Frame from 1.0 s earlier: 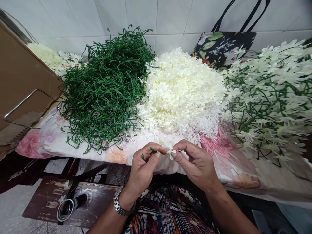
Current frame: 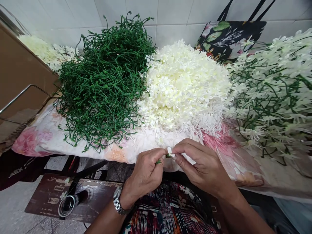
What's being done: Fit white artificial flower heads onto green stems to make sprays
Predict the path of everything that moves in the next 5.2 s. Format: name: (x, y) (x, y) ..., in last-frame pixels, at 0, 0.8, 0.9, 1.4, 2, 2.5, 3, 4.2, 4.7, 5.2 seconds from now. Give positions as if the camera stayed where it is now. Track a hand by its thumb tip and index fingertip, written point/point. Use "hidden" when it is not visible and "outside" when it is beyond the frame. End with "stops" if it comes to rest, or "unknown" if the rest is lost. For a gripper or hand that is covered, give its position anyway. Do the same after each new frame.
green plastic stem: (160, 161) (161, 160) (162, 159) (154, 155) (155, 157) (155, 157) (156, 156) (148, 156) stops
left hand: (161, 157)/(164, 169) (160, 160)/(160, 165) (159, 160)/(161, 165) (162, 152)/(162, 164) (162, 154)/(160, 165) (161, 153)/(159, 165) (161, 153)/(159, 164) (167, 153)/(159, 166) stops
right hand: (178, 153)/(173, 158) (173, 151)/(169, 157) (172, 151)/(169, 158) (174, 152)/(170, 151) (174, 152)/(169, 156) (172, 151)/(168, 155) (170, 150)/(167, 155) (175, 159)/(170, 159) (176, 160)/(167, 157) (175, 157)/(168, 156)

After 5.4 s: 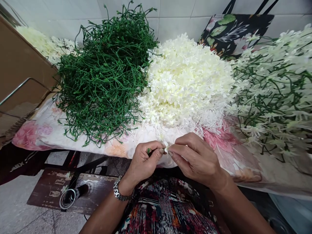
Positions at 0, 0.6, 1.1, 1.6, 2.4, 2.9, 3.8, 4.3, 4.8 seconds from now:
green plastic stem: (150, 151) (152, 149) (152, 149) (157, 153) (157, 149) (158, 138) (149, 139) (153, 144) (153, 150)
white artificial flower head: (167, 148) (165, 147) (167, 146) (174, 157) (163, 173) (162, 163) (161, 166) (165, 178) (161, 184)
left hand: (166, 147)/(161, 160) (162, 146)/(159, 158) (162, 148)/(165, 149) (161, 149)/(167, 147) (155, 146)/(163, 150) (156, 137)/(163, 133) (157, 135)/(157, 140) (164, 140)/(165, 144) (163, 145)/(168, 145)
right hand: (173, 151)/(168, 152) (169, 145)/(167, 149) (172, 144)/(170, 149) (186, 148)/(180, 147) (187, 140)/(182, 140) (184, 129)/(183, 138) (184, 142)/(179, 147) (178, 139)/(172, 144) (178, 145)/(172, 149)

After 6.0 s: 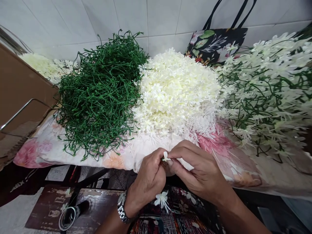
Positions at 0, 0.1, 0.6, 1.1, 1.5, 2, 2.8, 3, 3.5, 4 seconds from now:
white artificial flower head: (162, 200) (162, 201) (157, 197) (161, 193) (163, 195) (154, 197) (156, 198) (155, 198) (143, 195) (140, 194)
left hand: (162, 163)/(167, 167) (164, 161)/(167, 166) (164, 153)/(164, 161) (163, 153)/(163, 162) (163, 153)/(162, 163) (163, 154)/(163, 159) (163, 156)/(165, 163) (162, 156)/(163, 163) (162, 157)/(161, 161) (161, 158)/(160, 162)
right hand: (173, 158)/(170, 162) (174, 157)/(170, 161) (175, 154)/(171, 160) (171, 154)/(169, 160) (171, 153)/(169, 160) (170, 156)/(167, 157) (170, 155)/(169, 161) (169, 154)/(168, 162) (166, 162)/(163, 162) (170, 162)/(164, 163)

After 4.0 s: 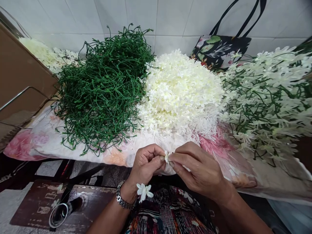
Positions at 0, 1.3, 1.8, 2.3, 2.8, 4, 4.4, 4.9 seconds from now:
green plastic stem: (162, 157) (169, 153) stops
white artificial flower head: (144, 191) (164, 193) (168, 193) (173, 190) (169, 196) (164, 194) (170, 189) (175, 186)
white artificial flower head: (167, 157) (173, 154) (176, 154) (176, 154) (173, 153) stops
left hand: (167, 156)/(164, 160) (166, 154)/(170, 155) (166, 153)/(170, 158) stops
right hand: (175, 160)/(169, 161) (180, 153)/(176, 156) (181, 153)/(178, 156) (181, 152)/(178, 155) (178, 152)/(175, 154) stops

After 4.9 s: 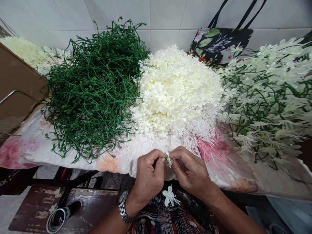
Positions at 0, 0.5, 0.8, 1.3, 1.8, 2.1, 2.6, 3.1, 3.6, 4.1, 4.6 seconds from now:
white artificial flower head: (170, 196) (168, 198) (164, 202) (169, 201) (172, 200) (171, 202) (164, 202) (167, 202) stops

